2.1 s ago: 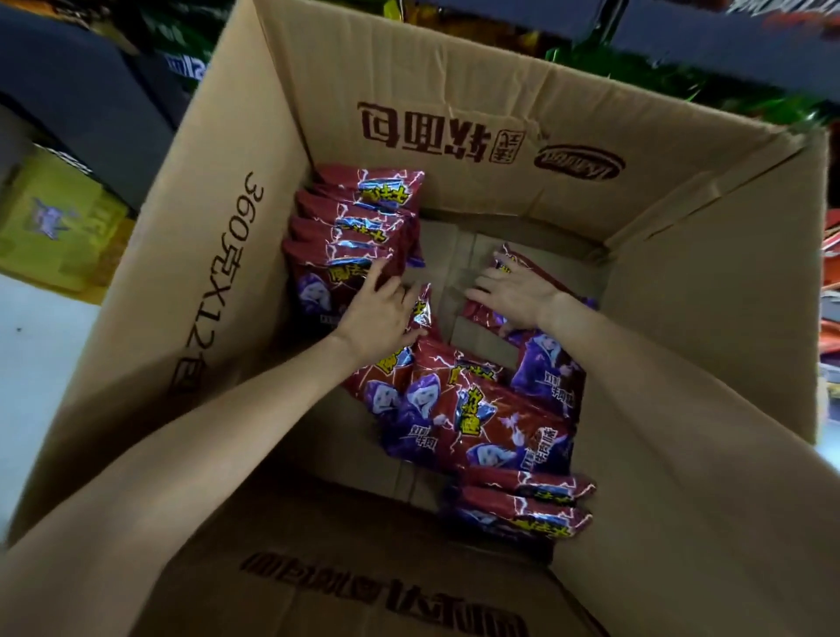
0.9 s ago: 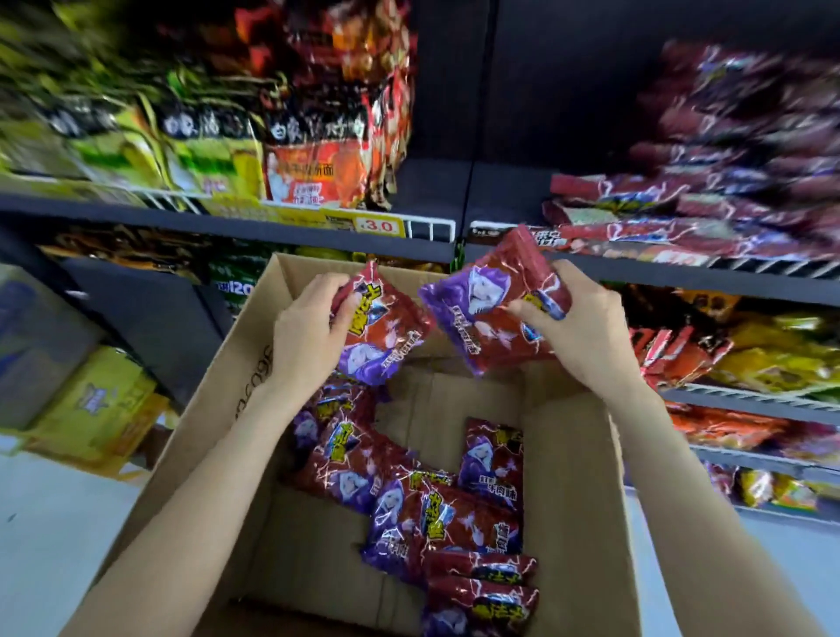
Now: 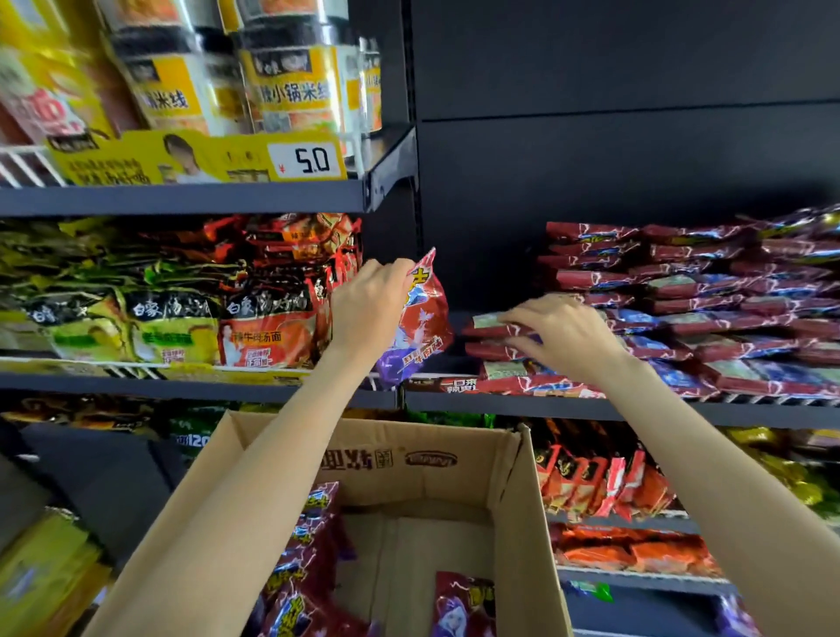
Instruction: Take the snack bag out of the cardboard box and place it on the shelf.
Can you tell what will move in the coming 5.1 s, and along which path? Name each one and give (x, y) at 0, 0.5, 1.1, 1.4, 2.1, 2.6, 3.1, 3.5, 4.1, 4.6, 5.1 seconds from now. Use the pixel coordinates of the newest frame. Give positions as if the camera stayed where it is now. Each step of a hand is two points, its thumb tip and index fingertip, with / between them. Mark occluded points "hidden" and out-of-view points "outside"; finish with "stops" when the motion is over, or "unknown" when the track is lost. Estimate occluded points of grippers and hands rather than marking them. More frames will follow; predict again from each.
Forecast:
maroon and purple snack bag: (505, 328) (519, 340) stops
maroon and purple snack bag: (413, 322) (522, 309) (517, 321) stops
maroon and purple snack bag: (308, 617) (308, 617) (308, 617) (308, 617) outside (319, 630) (322, 630) (312, 603) (392, 361) (509, 274) (513, 288)
maroon and purple snack bag: (466, 607) (466, 607) (466, 607) (466, 607) outside (414, 598) (408, 602) (400, 581) (543, 391) (669, 258) (519, 218)
left hand: (405, 274)/(400, 270) (528, 287)/(529, 282) (453, 338)/(459, 338) (341, 479)/(348, 474) outside/(309, 583) (313, 629)/(320, 567) outside/(321, 569) (310, 608)/(324, 550) (369, 382)/(373, 344) (489, 266)/(519, 257) (496, 288)/(494, 275)
right hand: (512, 339)/(506, 318) (542, 326)/(534, 316) (492, 365)/(485, 354) (394, 493)/(386, 481) (454, 626)/(423, 592) (411, 589)/(384, 566) (406, 604)/(402, 536) (408, 565)/(411, 531) (574, 388)/(586, 390) (702, 265)/(713, 282) (537, 221)/(551, 210)

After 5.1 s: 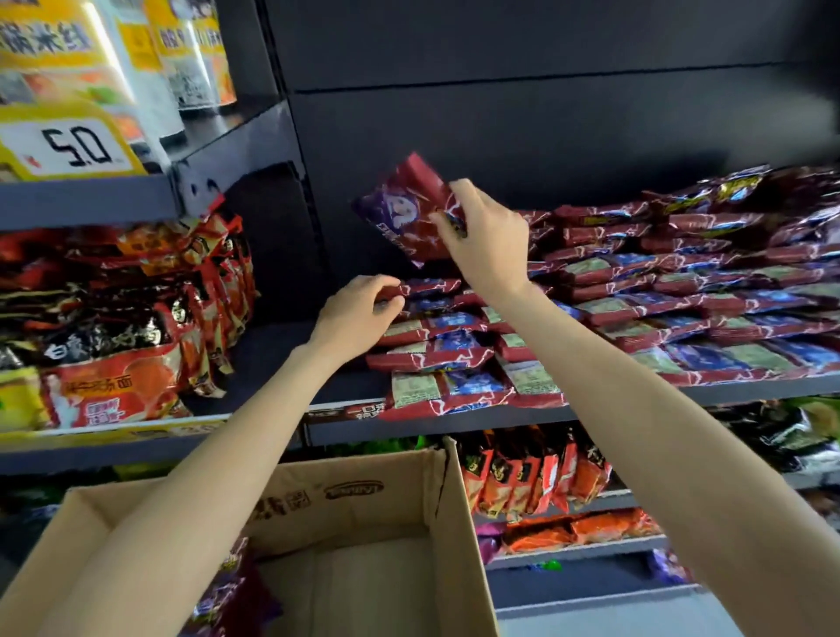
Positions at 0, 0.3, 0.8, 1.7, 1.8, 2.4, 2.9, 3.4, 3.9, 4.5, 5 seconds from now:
maroon and purple snack bag: (420, 292) (413, 307) stops
maroon and purple snack bag: (413, 210) (407, 272) (413, 276) (413, 276) (413, 276) (413, 276) (413, 276) (413, 276) (413, 276) hidden hidden
maroon and purple snack bag: outside outside outside outside outside outside outside (231, 440) (396, 202) (422, 252) (408, 264)
maroon and purple snack bag: outside outside outside outside outside outside outside (467, 404) (548, 158) (401, 174) (415, 238)
left hand: (401, 293)/(399, 277) (392, 297)/(398, 290) (306, 382)/(318, 377) outside outside outside outside (173, 452)/(193, 408) (355, 222)/(362, 197) (412, 263)/(415, 233) (395, 254)/(403, 240)
right hand: (434, 213)/(449, 199) (417, 274)/(415, 262) (372, 365)/(361, 356) outside outside outside (346, 625)/(336, 590) (556, 372)/(543, 340) (608, 141)/(592, 122) (439, 159)/(426, 143) (432, 226)/(414, 204)

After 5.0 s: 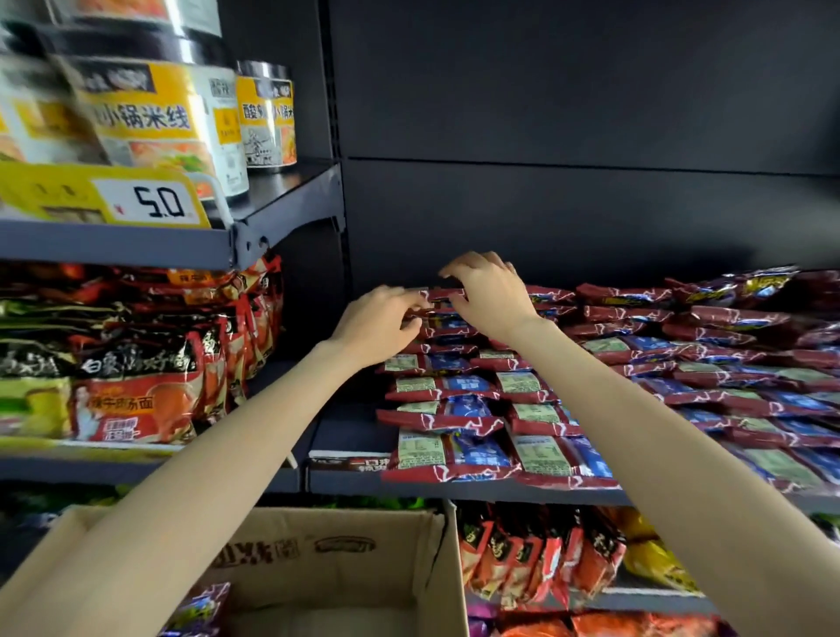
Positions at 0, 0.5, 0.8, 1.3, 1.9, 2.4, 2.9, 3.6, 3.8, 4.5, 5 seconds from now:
small bunch of maroon snack bags: (199, 607) (199, 607) (199, 607) (186, 626) outside outside (289, 572) (320, 365) (320, 397) (317, 423) (317, 435)
bunch of maroon snack bags: outside outside outside outside outside outside outside (108, 562) (98, 545) (142, 444) (282, 365)
left hand: (419, 312)/(428, 299) (225, 539)/(237, 534) outside/(147, 634) outside outside outside outside outside (39, 632)/outside (101, 511)/(20, 442) (254, 422)/(238, 362)
right hand: (458, 290)/(443, 267) (314, 533)/(315, 524) (246, 636)/(244, 605) (187, 627)/(202, 583) outside/(212, 622) (284, 633)/(297, 596) (335, 552)/(342, 552) (351, 352)/(348, 335) (360, 417)/(338, 382) (351, 439)/(317, 402) (350, 463)/(339, 440)

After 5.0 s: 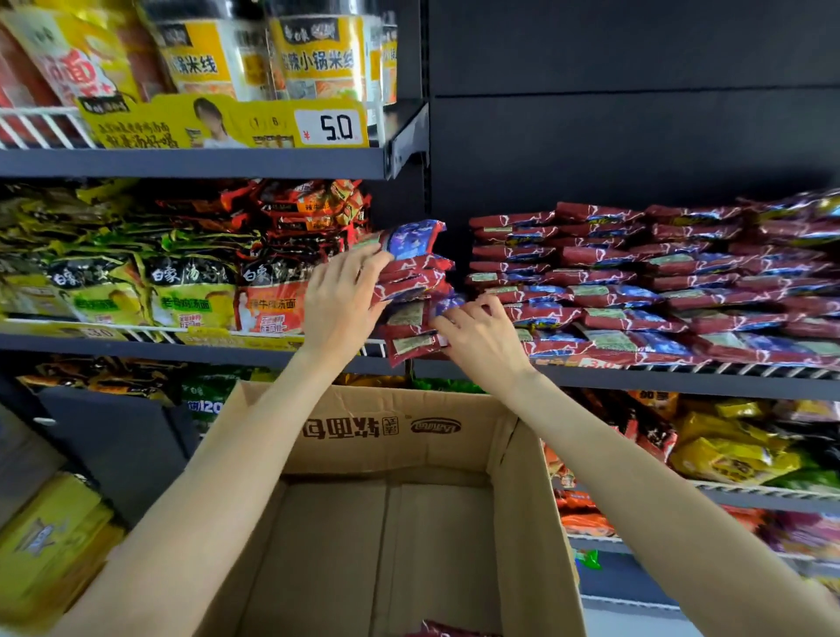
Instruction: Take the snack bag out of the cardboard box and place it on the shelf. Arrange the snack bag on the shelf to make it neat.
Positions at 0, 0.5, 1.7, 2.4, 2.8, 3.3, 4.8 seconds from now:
bunch of maroon snack bags: (407, 263) (437, 267) hidden hidden hidden hidden (431, 268)
maroon and purple snack bag: outside outside outside (452, 628) (386, 567) (360, 579) (328, 296)
maroon and purple snack bag: outside outside outside outside outside outside (416, 214)
left hand: (386, 307)/(380, 256) (435, 283)/(436, 243) (401, 631)/(418, 585) (424, 611)/(426, 588) (360, 571)/(360, 543) (364, 574)/(367, 527) (313, 315)/(279, 281)
right hand: (454, 345)/(446, 325) (444, 327)/(439, 304) outside/(427, 612) outside/(432, 629) outside/(419, 590) outside/(396, 573) (458, 224)/(432, 208)

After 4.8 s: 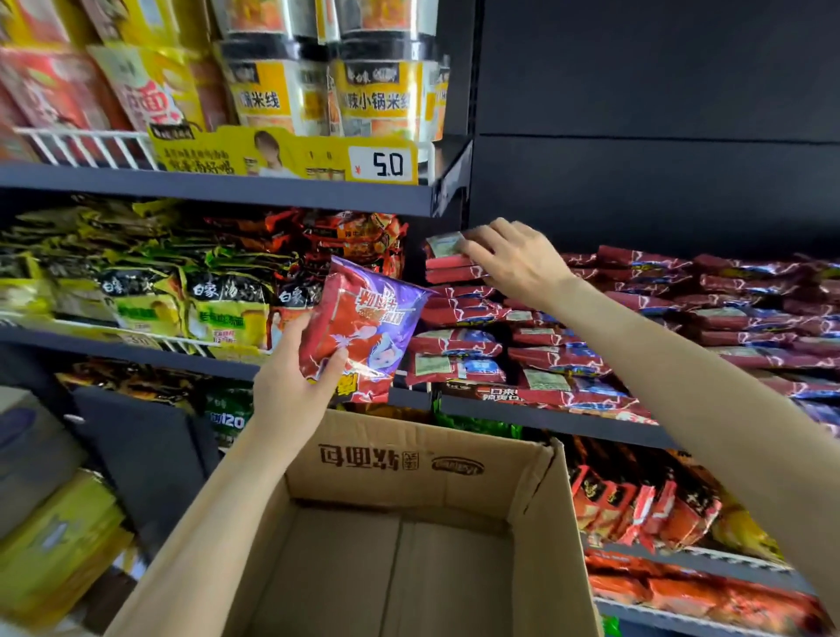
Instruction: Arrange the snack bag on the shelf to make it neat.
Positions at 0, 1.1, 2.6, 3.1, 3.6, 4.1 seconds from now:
maroon and purple snack bag: (364, 328) (498, 239) (465, 247) (465, 247) hidden hidden
maroon and purple snack bag: (455, 250) (462, 270) (462, 270) (462, 270) hidden hidden
left hand: (347, 347)/(316, 309) (461, 258)/(436, 225) (463, 292)/(469, 291) (731, 494)/(740, 475) outside outside
right hand: (496, 262)/(471, 244) (547, 237)/(550, 214) (555, 249)/(551, 252) outside/(802, 525) outside outside

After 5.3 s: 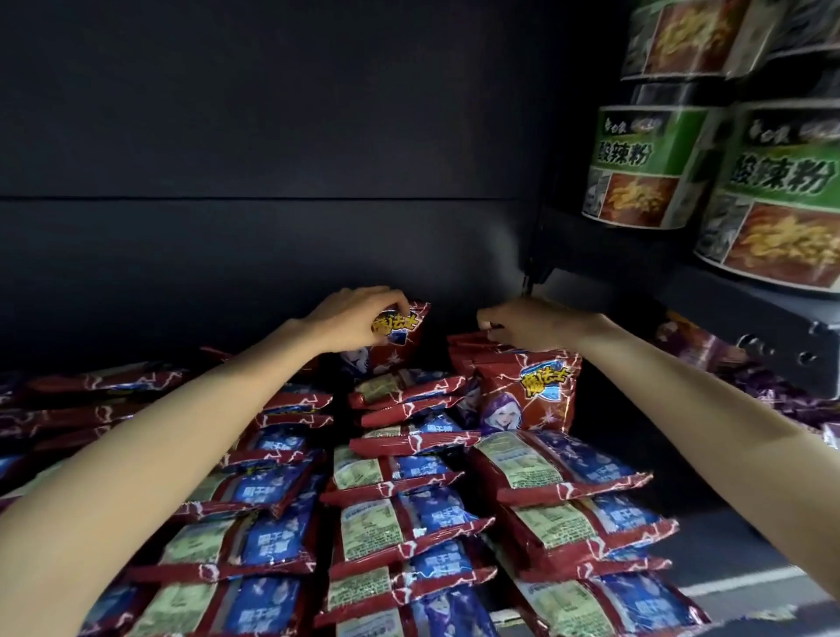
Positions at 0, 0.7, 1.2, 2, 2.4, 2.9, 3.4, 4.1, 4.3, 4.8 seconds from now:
maroon and purple snack bag: (391, 335) (401, 339) (410, 334) (396, 343) (396, 343) (408, 349) (416, 350) (429, 347) stops
maroon and purple snack bag: (479, 349) (470, 338) (469, 336) (483, 339) (483, 339) (483, 339) (484, 349) (486, 343) stops
maroon and purple snack bag: (528, 394) (528, 394) (528, 394) (527, 404) (533, 407) (553, 419) (562, 429) stops
left hand: (386, 339)/(407, 310) (374, 346)/(420, 321) (388, 340)/(428, 306) (400, 429)/(443, 376) (445, 409)/(449, 384) (406, 358)/(412, 315) (406, 330)/(416, 311) (397, 351)/(447, 301) (395, 353)/(455, 316) (388, 353)/(444, 326)
right hand: (486, 332)/(484, 329) (472, 311)/(472, 310) (483, 330)/(485, 330) (470, 340)/(480, 350) (471, 333)/(475, 348) (490, 364)/(503, 380) (487, 366)/(482, 314) (481, 313)/(483, 306) (507, 323)/(497, 309) (506, 341)/(471, 312)

